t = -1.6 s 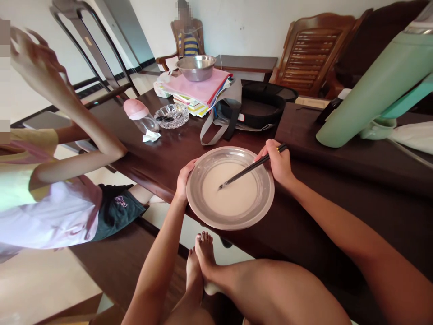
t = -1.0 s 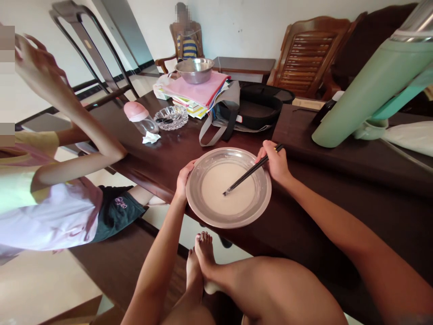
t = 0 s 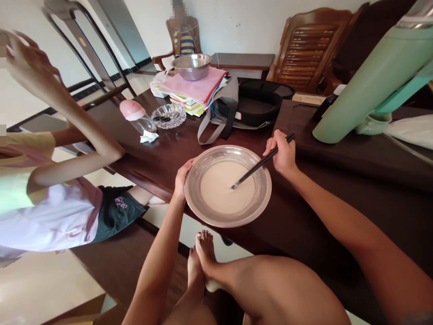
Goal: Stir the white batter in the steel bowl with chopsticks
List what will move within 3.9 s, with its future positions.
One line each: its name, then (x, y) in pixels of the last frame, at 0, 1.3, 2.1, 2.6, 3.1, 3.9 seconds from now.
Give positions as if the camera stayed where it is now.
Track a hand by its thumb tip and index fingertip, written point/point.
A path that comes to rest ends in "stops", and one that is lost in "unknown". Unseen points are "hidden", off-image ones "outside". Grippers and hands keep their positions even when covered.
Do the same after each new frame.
black chopsticks: (263, 162) (258, 155) (267, 158) (256, 165) (252, 156) (255, 155)
right hand: (274, 131)/(270, 150) (272, 129)/(269, 139) (274, 129)/(270, 139) (267, 133)/(264, 143) stops

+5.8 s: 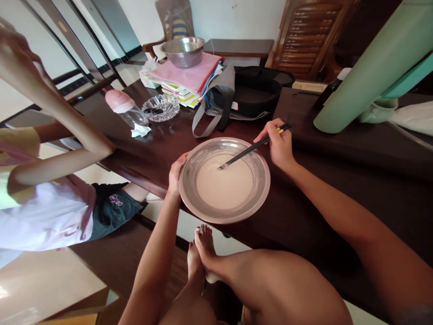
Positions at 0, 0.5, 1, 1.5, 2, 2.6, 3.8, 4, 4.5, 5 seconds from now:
black chopsticks: (254, 147) (258, 154) (249, 154) (260, 147) (256, 157) (262, 147) (252, 157) (263, 150) (250, 158) (258, 148)

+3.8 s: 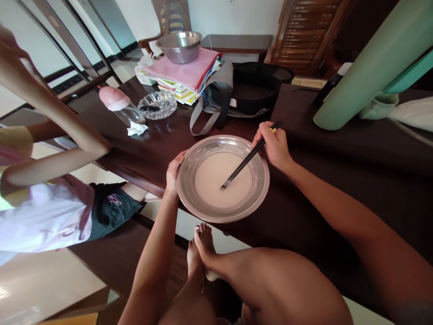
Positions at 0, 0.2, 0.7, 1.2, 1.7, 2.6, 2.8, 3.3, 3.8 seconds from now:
black chopsticks: (251, 155) (262, 148) (249, 157) (258, 146) (259, 150) (262, 145) (253, 154) (261, 145) (253, 152)

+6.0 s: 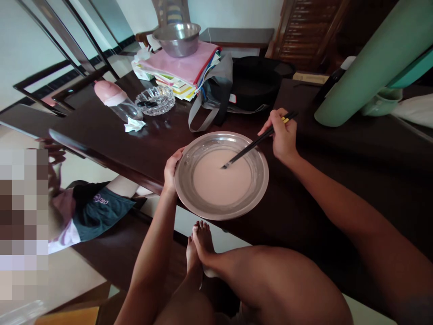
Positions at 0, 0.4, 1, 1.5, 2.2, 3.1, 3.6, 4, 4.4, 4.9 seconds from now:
black chopsticks: (259, 141) (260, 145) (259, 141) (248, 152) (248, 146) (253, 150) (254, 143) (258, 141) (259, 148) (249, 146)
right hand: (271, 113)/(264, 130) (271, 112)/(264, 131) (269, 113)/(264, 131) (261, 116)/(257, 134) (263, 116)/(259, 132) (263, 116)/(261, 133) (266, 115)/(261, 129) (272, 113)/(264, 127) (269, 113)/(262, 129) (266, 115)/(258, 127)

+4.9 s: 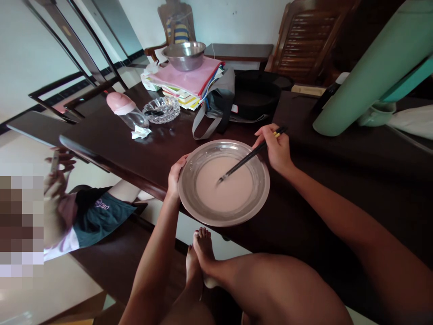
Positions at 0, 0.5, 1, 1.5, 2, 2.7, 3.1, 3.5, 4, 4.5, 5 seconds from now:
black chopsticks: (252, 154) (263, 152) (249, 161) (260, 150) (252, 159) (251, 161) (253, 154) (256, 152) (259, 157) (256, 150) (256, 158)

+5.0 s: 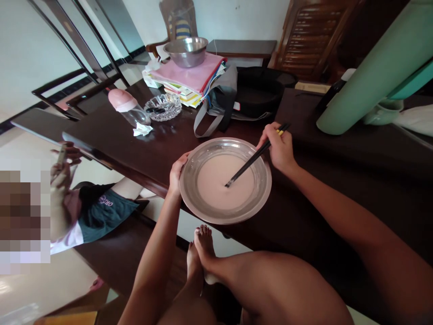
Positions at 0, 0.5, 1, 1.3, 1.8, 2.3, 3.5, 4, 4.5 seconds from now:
black chopsticks: (257, 155) (254, 148) (260, 154) (262, 151) (250, 156) (263, 151) (248, 157) (265, 148) (256, 156)

